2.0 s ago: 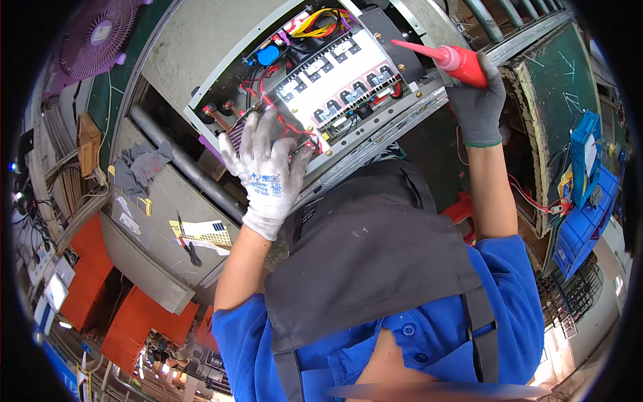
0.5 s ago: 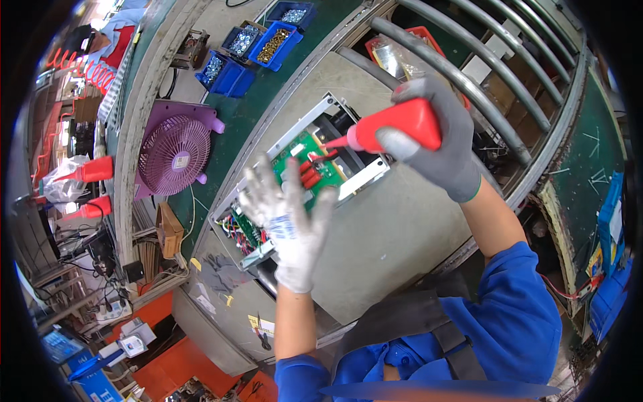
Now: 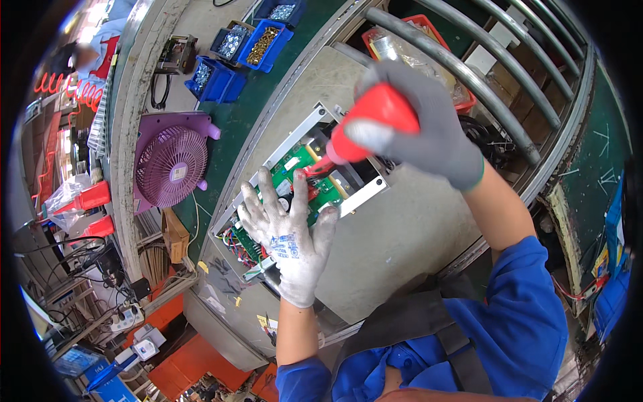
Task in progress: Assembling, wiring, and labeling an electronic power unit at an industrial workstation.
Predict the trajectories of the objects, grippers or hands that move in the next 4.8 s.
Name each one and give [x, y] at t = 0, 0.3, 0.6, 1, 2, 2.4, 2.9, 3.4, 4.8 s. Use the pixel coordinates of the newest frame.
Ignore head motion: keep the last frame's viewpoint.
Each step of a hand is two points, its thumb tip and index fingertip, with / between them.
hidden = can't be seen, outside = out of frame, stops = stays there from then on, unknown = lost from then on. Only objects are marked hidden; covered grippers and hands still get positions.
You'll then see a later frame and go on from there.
red squeeze bottle: [372, 121] [406, 150] [388, 186] [377, 194] [265, 230] [269, 238] [250, 247] [249, 231] [241, 231]
open-frame power unit with black cord: [299, 189] [299, 189] [299, 189] [299, 189] [299, 189] [302, 149] [309, 140] [307, 140] [296, 148]
left hand: [328, 210]/[299, 175] [344, 216]/[302, 172] [346, 212]/[305, 170] [354, 205]/[304, 166] [274, 258]/[240, 245] [226, 193]/[217, 175] [222, 177]/[223, 157] [227, 176]/[220, 154] [175, 186]/[214, 150]
right hand: [350, 132]/[364, 96] [399, 147]/[418, 108] [369, 195]/[392, 164] [371, 204]/[382, 164] [256, 230]/[257, 198] [268, 248]/[270, 203] [260, 245]/[236, 259] [249, 231]/[240, 218] [239, 232]/[232, 211]

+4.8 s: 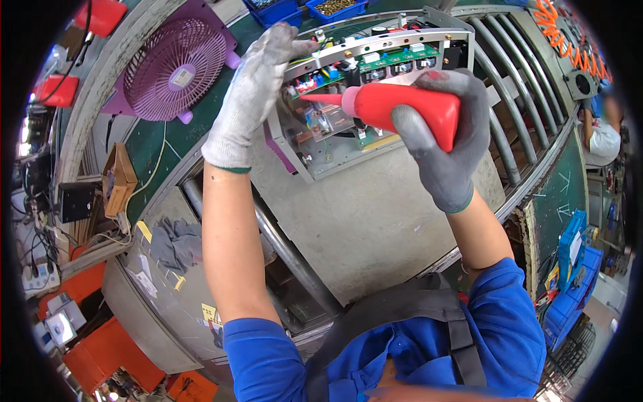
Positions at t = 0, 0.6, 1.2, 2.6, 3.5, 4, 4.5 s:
red squeeze bottle: [400, 109] [364, 116] [320, 137] [394, 126] [437, 137] [417, 142] [399, 145]
open-frame power unit with black cord: [367, 92] [366, 96] [365, 95] [364, 91] [355, 95] [346, 108] [352, 105]
left hand: [285, 26]/[308, 40] [296, 43]/[316, 43] [309, 57]/[312, 34] [284, 35]/[295, 42] [287, 53]/[288, 35] [289, 33]/[290, 23] [301, 24]/[296, 38]
right hand: [388, 111]/[420, 77] [342, 127]/[369, 94] [317, 146]/[301, 121] [375, 132]/[395, 114] [449, 132]/[453, 113] [412, 136]/[434, 125] [395, 147]/[406, 129]

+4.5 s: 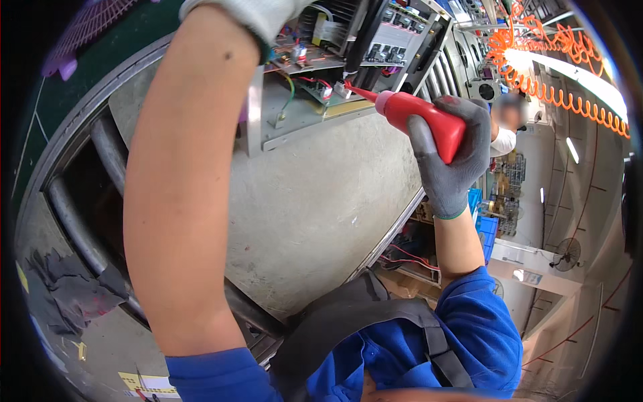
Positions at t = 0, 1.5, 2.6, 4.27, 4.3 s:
red squeeze bottle: [420, 119] [414, 118] [468, 104] [481, 125] [481, 125]
open-frame power unit with black cord: [342, 60] [359, 68] [387, 90] stops
left hand: outside outside [277, 112]/[291, 35] [254, 120]/[260, 89] [253, 119]/[258, 89]
right hand: [408, 121]/[440, 104] [404, 116]/[429, 100] [484, 99]/[469, 79] [449, 140]/[494, 95] [450, 139]/[494, 96]

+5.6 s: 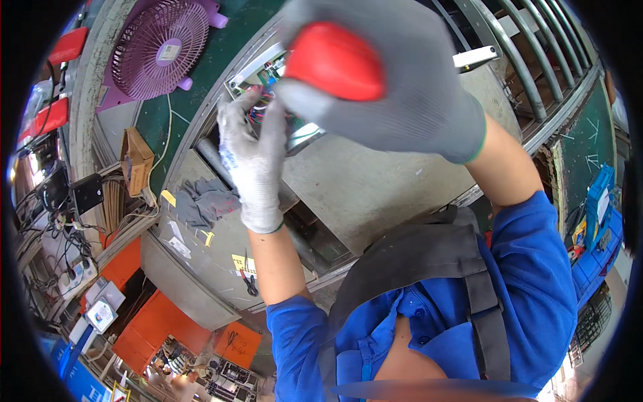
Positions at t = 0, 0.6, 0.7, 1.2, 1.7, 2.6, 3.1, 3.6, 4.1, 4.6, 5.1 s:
red squeeze bottle: [332, 62] [325, 156] [322, 149] [341, 143] [383, 147] [363, 150] [380, 130] [348, 158] [408, 106] [518, 48] [494, 99]
left hand: [273, 110]/[260, 98] [259, 115]/[257, 97] [256, 114]/[255, 96] [263, 110]/[256, 98] [280, 139]/[271, 109] [279, 131]/[278, 123] [280, 129]/[277, 119] [277, 127]/[277, 116] [266, 120]/[261, 99] [281, 114]/[274, 101] [348, 171]/[284, 143]
right hand: [292, 108]/[283, 42] [324, 182]/[298, 176] [320, 179]/[291, 171] [318, 152]/[308, 125] [353, 141]/[356, 92] [321, 154]/[296, 124] [323, 132]/[301, 89] [325, 179]/[305, 170] [400, 109]/[418, 68] [535, 50]/[516, 40] [516, 110]/[486, 91]

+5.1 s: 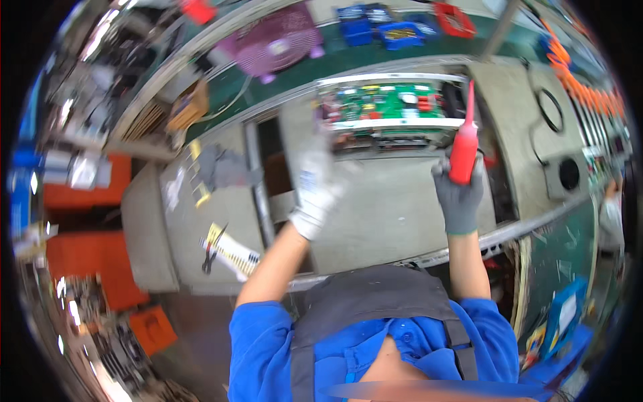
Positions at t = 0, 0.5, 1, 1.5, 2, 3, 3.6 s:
red squeeze bottle: [464, 151] [238, 191] [230, 193] [219, 195] [211, 199] stops
open-frame power unit with black cord: [392, 111] [392, 111] [392, 111] [392, 111] [392, 111] [392, 111] [378, 120]
left hand: [358, 164]/[332, 126] [235, 195]/[226, 203] [221, 175]/[202, 172] [280, 133]/[272, 121] [339, 210]/[339, 206] [332, 181]/[337, 174] [333, 157]/[332, 156]
right hand: [480, 164]/[462, 150] [351, 256]/[352, 251] [445, 231]/[444, 236] [470, 166]/[468, 161] [498, 176]/[497, 192] [531, 169]/[520, 171] [450, 103]/[450, 91]

